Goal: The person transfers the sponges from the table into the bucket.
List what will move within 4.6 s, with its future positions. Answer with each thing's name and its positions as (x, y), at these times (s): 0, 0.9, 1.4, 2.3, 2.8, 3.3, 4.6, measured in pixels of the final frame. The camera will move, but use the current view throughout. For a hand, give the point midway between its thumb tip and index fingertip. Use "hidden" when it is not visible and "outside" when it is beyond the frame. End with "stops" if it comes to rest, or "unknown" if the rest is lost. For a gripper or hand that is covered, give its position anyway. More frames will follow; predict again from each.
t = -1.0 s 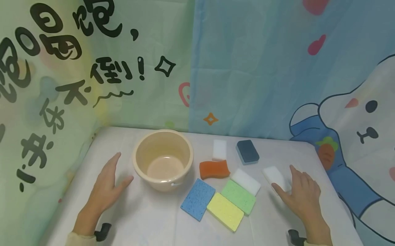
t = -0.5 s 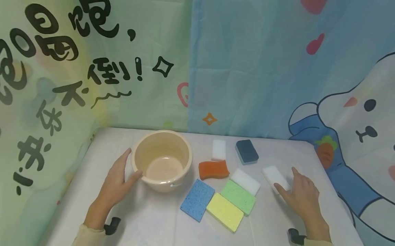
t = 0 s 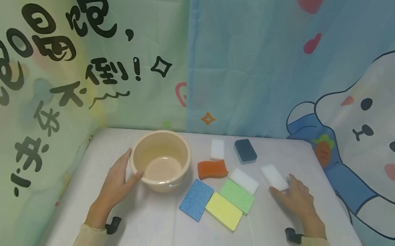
white sponge: (274, 178) (274, 178) (273, 175) (246, 155) (223, 147) (198, 139) (155, 153)
right hand: (288, 177) (286, 182) (285, 177) (260, 158) (241, 151) (219, 143) (178, 152)

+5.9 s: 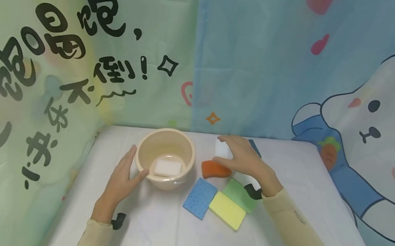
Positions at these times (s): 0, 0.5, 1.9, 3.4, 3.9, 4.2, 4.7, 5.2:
dark blue scouring sponge: (254, 148) (254, 148) (249, 150) (231, 138) (205, 137) (184, 140) (160, 154) (157, 161)
right hand: (227, 146) (255, 149) (261, 155) (246, 141) (223, 140) (204, 143) (181, 152) (178, 158)

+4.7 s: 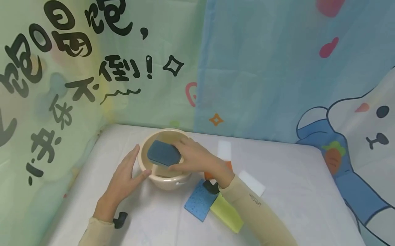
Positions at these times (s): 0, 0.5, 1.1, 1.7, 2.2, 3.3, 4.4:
dark blue scouring sponge: (164, 154) (160, 161) (169, 169) stops
white sponge: (252, 184) (252, 184) (252, 184) (252, 184) (252, 184) (252, 184) (252, 170)
right hand: (185, 153) (181, 159) (187, 153) (228, 155) (257, 169) (271, 183) (269, 173)

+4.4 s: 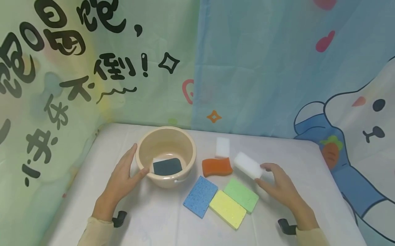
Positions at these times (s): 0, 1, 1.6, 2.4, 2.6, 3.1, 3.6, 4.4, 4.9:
white sponge: (249, 166) (204, 142) (172, 142) (171, 153) stops
right hand: (267, 169) (229, 146) (199, 142) (195, 140) (201, 139) (225, 143) (241, 158) (259, 193) (258, 195)

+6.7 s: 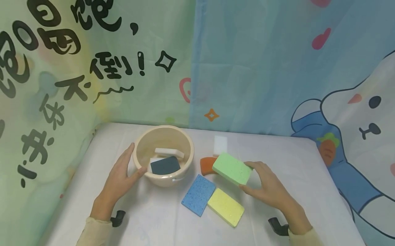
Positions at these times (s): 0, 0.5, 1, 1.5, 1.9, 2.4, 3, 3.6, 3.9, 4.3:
green sponge: (232, 169) (226, 152) (203, 140) (178, 142) (164, 148) (160, 158) (166, 164) stops
right hand: (252, 171) (247, 156) (225, 144) (203, 143) (189, 147) (183, 154) (192, 149) (221, 163) (229, 181) (236, 196)

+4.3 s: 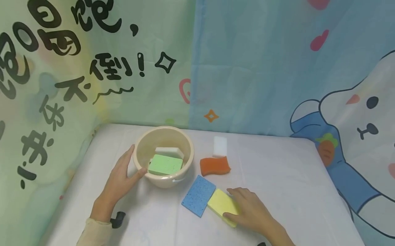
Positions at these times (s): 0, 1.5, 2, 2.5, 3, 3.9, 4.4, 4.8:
yellow sponge: (223, 206) (226, 201) (224, 182) (211, 156) (188, 136) (156, 146) (155, 150) (159, 158)
right hand: (235, 196) (239, 196) (238, 178) (225, 155) (204, 136) (171, 144) (167, 147) (172, 144)

